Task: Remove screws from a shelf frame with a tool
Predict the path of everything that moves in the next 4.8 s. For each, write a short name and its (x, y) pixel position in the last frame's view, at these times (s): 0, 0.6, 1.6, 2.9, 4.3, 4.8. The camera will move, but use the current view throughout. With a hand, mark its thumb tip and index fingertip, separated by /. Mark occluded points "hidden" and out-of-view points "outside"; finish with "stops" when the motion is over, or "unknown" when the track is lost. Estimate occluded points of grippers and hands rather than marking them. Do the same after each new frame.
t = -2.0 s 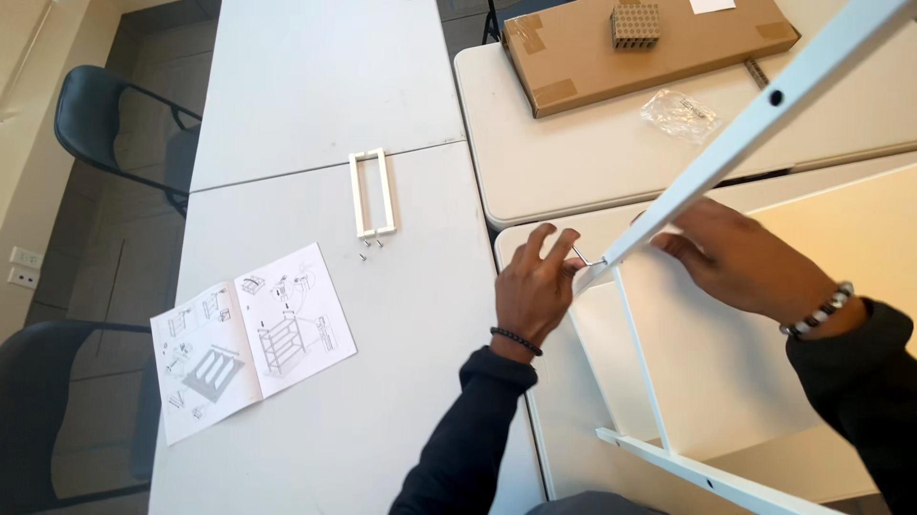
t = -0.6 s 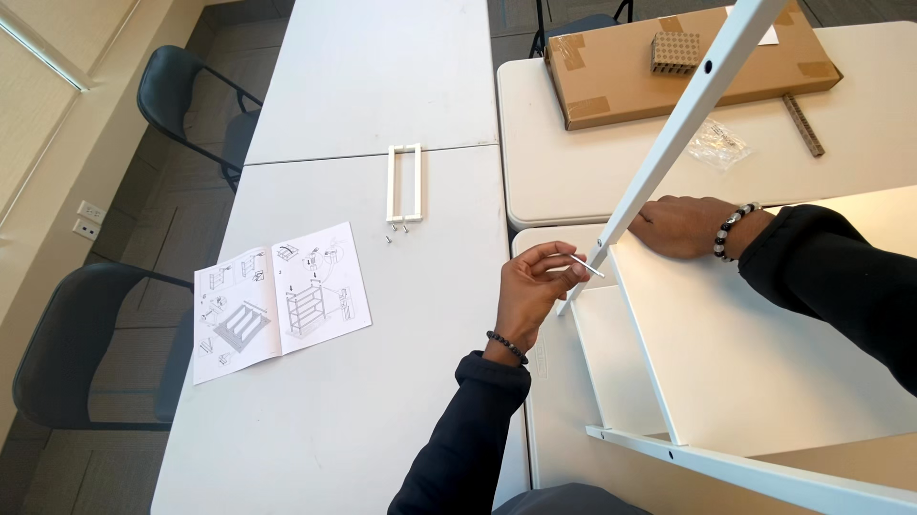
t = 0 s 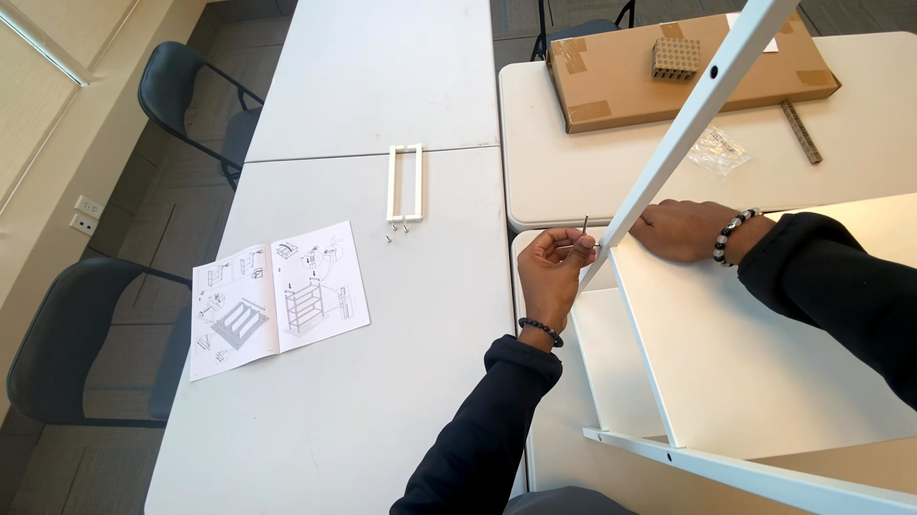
metal Allen key: (585, 232) (577, 219) (581, 229) (587, 267) (578, 254) (577, 227)
left hand: (594, 234)/(585, 236) (599, 236)/(585, 235) (562, 226)/(595, 228) (582, 254)/(587, 239) (578, 258)/(589, 247) (596, 252)/(594, 244)

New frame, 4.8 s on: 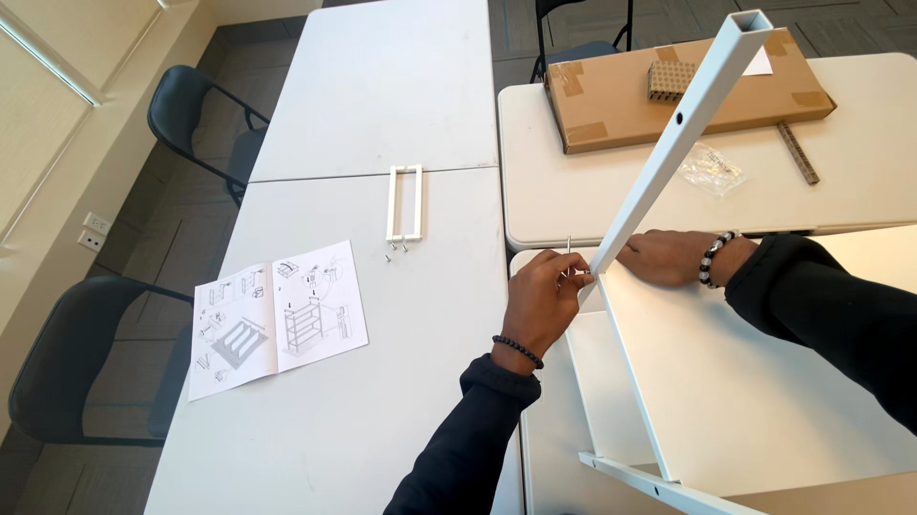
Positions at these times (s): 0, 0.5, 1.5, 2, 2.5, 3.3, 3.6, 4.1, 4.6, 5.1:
metal Allen key: (569, 250) (553, 255) (481, 385) hidden hidden hidden hidden hidden hidden hidden
white shelf panel: (781, 360) (777, 359) (767, 361) (800, 362) (792, 355) (788, 355) stops
left hand: (588, 275)/(586, 267) (576, 277)/(577, 272) (478, 385)/(474, 380) (590, 286)/(586, 262) (585, 273)/(586, 265) (567, 254)/(571, 283) (585, 274)/(583, 269) (577, 268)/(585, 287) (573, 268)/(575, 284) (564, 259)/(573, 282)

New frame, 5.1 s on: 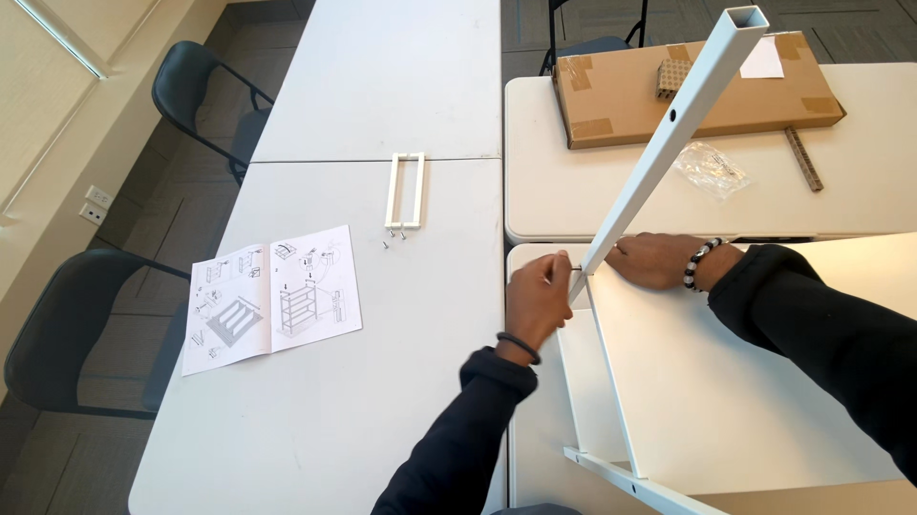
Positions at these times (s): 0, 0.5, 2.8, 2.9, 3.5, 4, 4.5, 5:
small silver screw: (577, 267) (557, 286) (122, 458) (79, 449) (173, 349) (341, 290) (381, 266) (391, 257)
white shelf panel: (774, 365) (745, 375) hidden hidden hidden (491, 364) (476, 366) (469, 370)
left hand: (561, 254)/(568, 277) (552, 282)/(557, 279) (125, 473)/(165, 414) (70, 459)/(126, 416) (185, 357)/(197, 359) (346, 295)/(345, 294) (396, 263)/(394, 261) (394, 279)/(392, 277)

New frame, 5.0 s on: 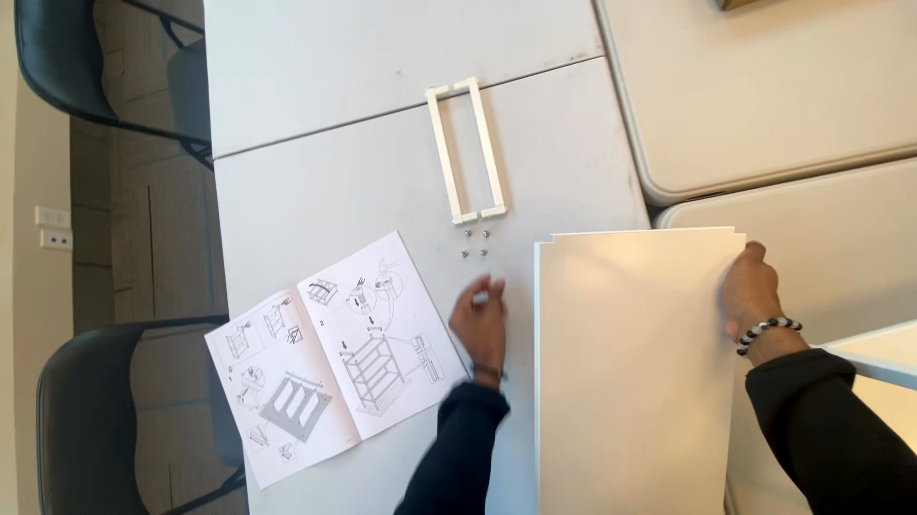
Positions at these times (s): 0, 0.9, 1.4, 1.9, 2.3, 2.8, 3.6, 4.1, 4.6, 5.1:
white shelf panel: (635, 386) outside outside outside outside outside outside outside outside outside
left hand: (498, 288)/(492, 283) outside unknown
right hand: (758, 251)/(725, 269) outside outside outside outside outside outside outside outside outside

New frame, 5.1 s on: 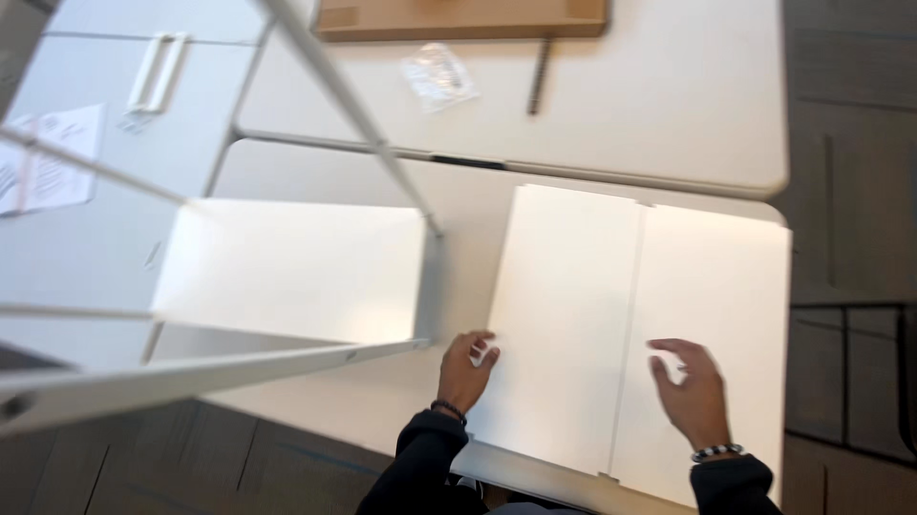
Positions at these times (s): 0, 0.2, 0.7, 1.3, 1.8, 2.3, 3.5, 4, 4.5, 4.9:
metal Allen key: (152, 255) (152, 255) (152, 255) (152, 255) (152, 255) hidden (249, 474) (363, 412) (395, 371) (415, 345)
left hand: (491, 346)/(486, 333) (425, 379)/(431, 380) (255, 451)/(265, 447) (114, 432)/(127, 425) (50, 401)/(63, 398) (34, 393)/(43, 397) (204, 472)/(210, 480) (345, 407)/(349, 405) (375, 374)/(365, 387) (362, 332)/(337, 356)
right hand: (654, 359)/(652, 342) (512, 359)/(504, 349) (400, 349)/(410, 328) (274, 403)/(288, 391) (141, 284)/(141, 274) (145, 301)/(144, 292) (212, 483)/(231, 464) (350, 422)/(360, 415) (405, 377)/(407, 373) (408, 350)/(414, 347)

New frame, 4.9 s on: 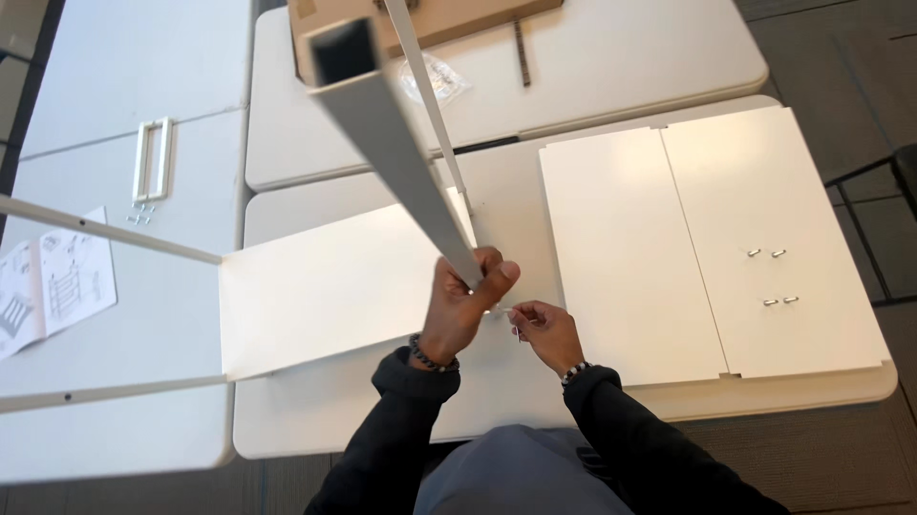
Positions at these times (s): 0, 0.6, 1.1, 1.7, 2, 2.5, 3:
left hand: (517, 262)/(496, 297) (492, 241)/(493, 290) (500, 246)/(501, 290) (499, 244)/(499, 295) (497, 244)/(498, 296) (511, 241)/(497, 293) (434, 312)/(429, 286)
right hand: (509, 315)/(509, 315) (506, 304)/(506, 306) (503, 304)/(504, 306) (504, 307)/(505, 307) (500, 307)/(502, 311) (506, 302)/(499, 320) (499, 330)/(502, 360)

